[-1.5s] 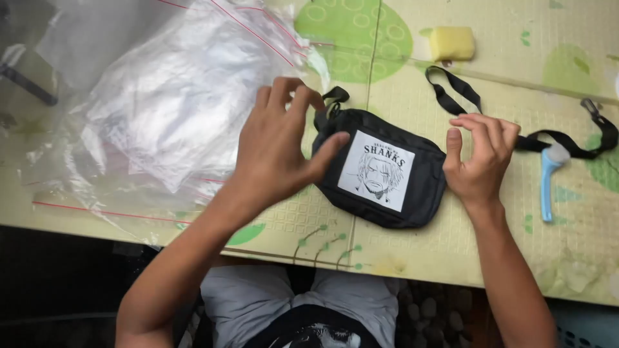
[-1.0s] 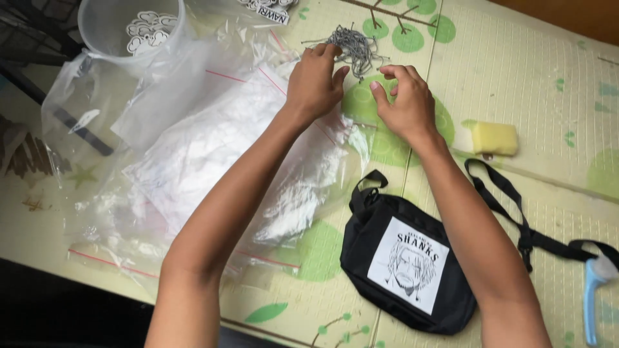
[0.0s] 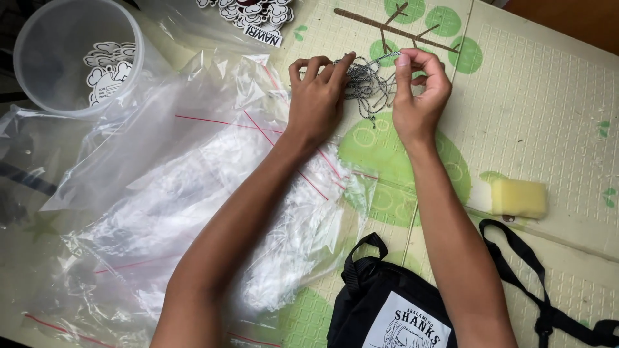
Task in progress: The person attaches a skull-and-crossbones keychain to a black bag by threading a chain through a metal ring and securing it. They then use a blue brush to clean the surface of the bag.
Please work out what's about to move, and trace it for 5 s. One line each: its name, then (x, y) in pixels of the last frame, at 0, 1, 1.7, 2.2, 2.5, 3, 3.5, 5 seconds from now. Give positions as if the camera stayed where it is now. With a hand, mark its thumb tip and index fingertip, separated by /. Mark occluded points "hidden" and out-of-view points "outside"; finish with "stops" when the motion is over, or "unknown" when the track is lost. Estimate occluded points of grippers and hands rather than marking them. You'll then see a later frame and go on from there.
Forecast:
skull-and-crossbones tag: hidden hidden hidden hidden hidden outside outside (432, 264)
thin grey tag string: (385, 60) (448, 42) (374, 80) (306, 67) (258, 65) (262, 78) (261, 68) (467, 235)
left hand: (335, 81)/(350, 52) (348, 87)/(342, 86) (362, 82)/(361, 88) (282, 72)/(288, 80) (250, 66)/(263, 68) (247, 67)/(255, 70) (252, 67)/(259, 72) (451, 236)/(467, 229)
right hand: (403, 57)/(401, 54) (485, 20)/(487, 8) (382, 67)/(382, 46) (334, 56)/(339, 54) (285, 30)/(288, 22) (250, 21)/(247, 15) (249, 25)/outside (448, 263)/(458, 229)

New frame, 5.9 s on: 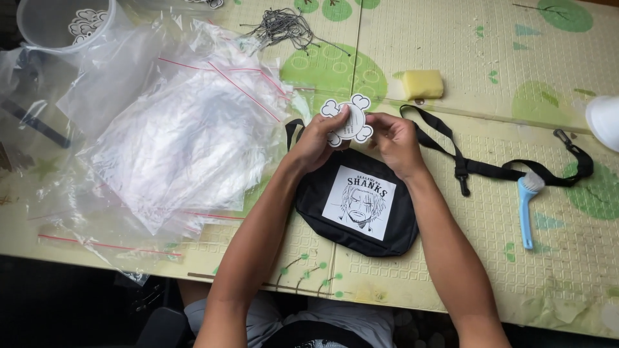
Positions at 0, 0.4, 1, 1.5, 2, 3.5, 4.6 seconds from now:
skull-and-crossbones tag: (347, 121) (357, 126) (345, 107) (356, 116) (360, 115) (366, 113) (367, 110)
thin grey tag string: (369, 116) (388, 111) (368, 113) stops
left hand: (350, 109)/(357, 125) (364, 117)/(368, 134) (340, 100)/(346, 104) (353, 107)/(362, 109) (356, 106)/(365, 113) (359, 108)/(367, 108) (356, 107)/(368, 106)
right hand: (362, 126)/(361, 120) (418, 95)/(447, 79) (364, 114)/(364, 111) (358, 119)/(358, 114) (358, 118)/(362, 117) (367, 115)/(367, 113) (364, 114)/(365, 113)

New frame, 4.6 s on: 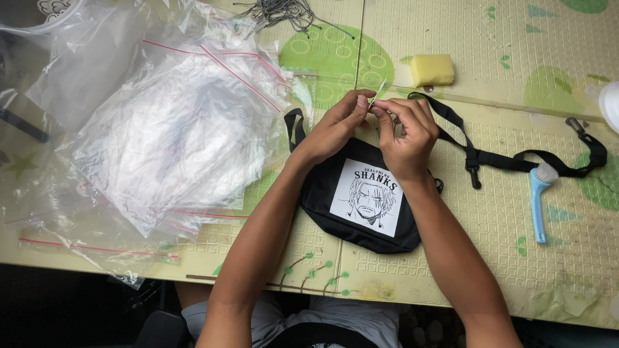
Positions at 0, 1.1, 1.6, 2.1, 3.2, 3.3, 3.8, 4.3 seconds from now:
skull-and-crossbones tag: (375, 99) (375, 94) (355, 99) (330, 87) (319, 83) (318, 82) (314, 82) (320, 106)
thin grey tag string: (374, 105) (374, 100) (372, 101) (366, 97) (365, 95) (365, 95) (363, 94) (373, 110)
left hand: (364, 95)/(376, 94) (378, 103)/(380, 84) (354, 95)/(360, 82) (325, 83)/(329, 74) (315, 80)/(316, 74) (314, 81)/(315, 75) (312, 81)/(313, 75) (371, 121)/(382, 101)
right hand: (374, 103)/(375, 102) (376, 102)/(371, 96) (373, 108)/(371, 110) (387, 103)/(387, 108) (391, 103)/(392, 104) (391, 102)/(394, 104) (394, 101)/(396, 102) (382, 105)/(381, 108)

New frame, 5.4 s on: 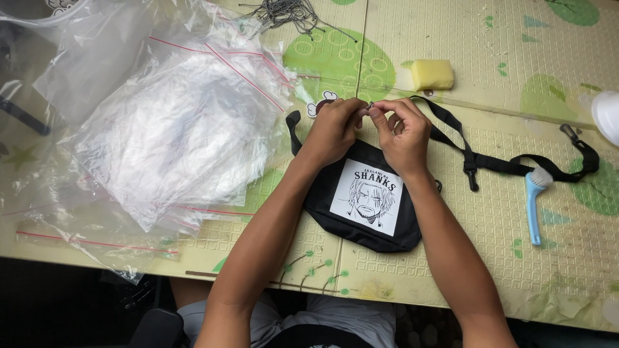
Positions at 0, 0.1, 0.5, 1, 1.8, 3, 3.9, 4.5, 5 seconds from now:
black bag with Shanks print: (363, 195) (363, 195) (363, 195) (363, 195) (363, 195) (400, 143) (365, 132) stops
skull-and-crossbones tag: (324, 106) (324, 106) (324, 106) (324, 106) (377, 119) (572, 227) (449, 206) (465, 220) (476, 230)
thin grey tag string: (369, 106) (370, 106) (368, 112) (370, 113) (405, 110) (520, 181) (432, 160) (433, 175) (422, 189)
left hand: (362, 109)/(367, 115) (362, 111)/(368, 117) (364, 114)/(367, 122) (368, 118)/(368, 124) (376, 112)/(371, 86) (402, 171)/(413, 178) (417, 165)/(425, 159) (423, 167)/(420, 169) (409, 163)/(420, 162)
right hand: (370, 107)/(374, 105) (372, 107)/(374, 104) (372, 107)/(371, 106) (372, 106)/(370, 106) (449, 95)/(435, 97) (538, 176)/(539, 184) (416, 159)/(429, 131) (429, 175)/(428, 173) (424, 195)/(428, 194)

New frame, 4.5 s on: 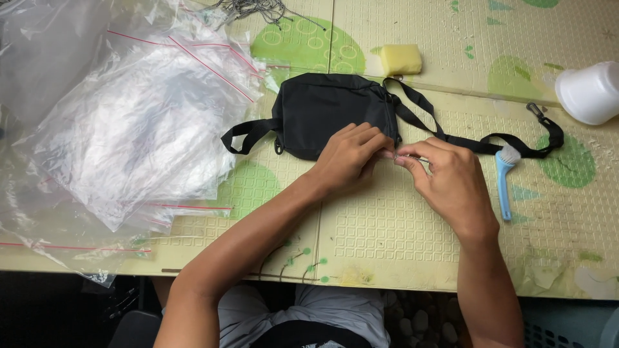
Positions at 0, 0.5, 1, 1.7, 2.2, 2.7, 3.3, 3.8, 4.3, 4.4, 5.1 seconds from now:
skull-and-crossbones tag: (433, 198) (447, 209) (431, 194) (410, 154) (416, 143) (408, 155) (393, 147) stops
thin grey tag string: (401, 156) (395, 172) (404, 138) (399, 117) (416, 111) (391, 116) (391, 114) (391, 112) (393, 112) (394, 112) (388, 117)
left hand: (391, 148)/(388, 151) (380, 147)/(391, 145) (385, 149)/(388, 141) (401, 144)/(395, 126) (377, 136)/(391, 136) (386, 111)/(388, 104) (385, 112)/(389, 107) (386, 110)/(390, 106) (387, 111)/(391, 107) (387, 112)/(393, 108) (383, 120)/(389, 112)
right hand: (397, 156)/(396, 154) (396, 178)/(401, 177) (397, 146)/(400, 143) (401, 107)/(401, 105) (427, 100)/(421, 103) (390, 120)/(393, 119) (394, 115)/(395, 114) (394, 114)/(395, 112) (395, 114)/(394, 115) (396, 114)/(396, 115) (394, 118)/(392, 119)

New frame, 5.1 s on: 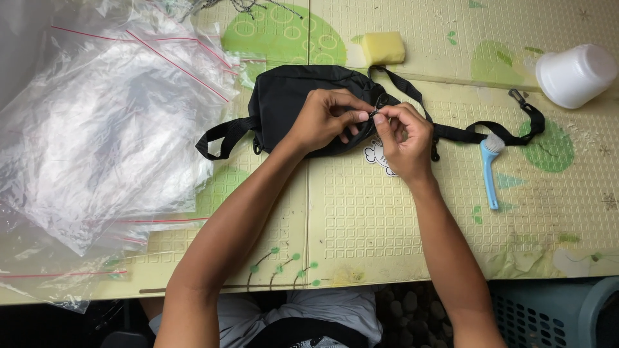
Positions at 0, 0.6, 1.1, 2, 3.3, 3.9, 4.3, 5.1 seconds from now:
black bag with Shanks print: (308, 106) (312, 105) (312, 106) (306, 110) (289, 103) (292, 105) stops
skull-and-crossbones tag: (380, 157) (380, 157) (380, 157) (380, 157) (380, 157) (380, 157) (380, 157) (429, 168)
thin grey tag string: (373, 113) (385, 114) (389, 111) (375, 103) (373, 128) (374, 111) stops
left hand: (368, 116)/(374, 108) (383, 119)/(386, 105) (384, 123)/(388, 104) (371, 116)/(374, 115) (356, 133)/(358, 124) (367, 110)/(367, 107) stops
right hand: (379, 114)/(377, 114) (391, 110)/(385, 116) (397, 108)/(391, 115) (379, 106)/(380, 105) (366, 130)/(367, 128) (375, 116)/(374, 115) (375, 114)/(370, 116) (377, 110)/(379, 110)

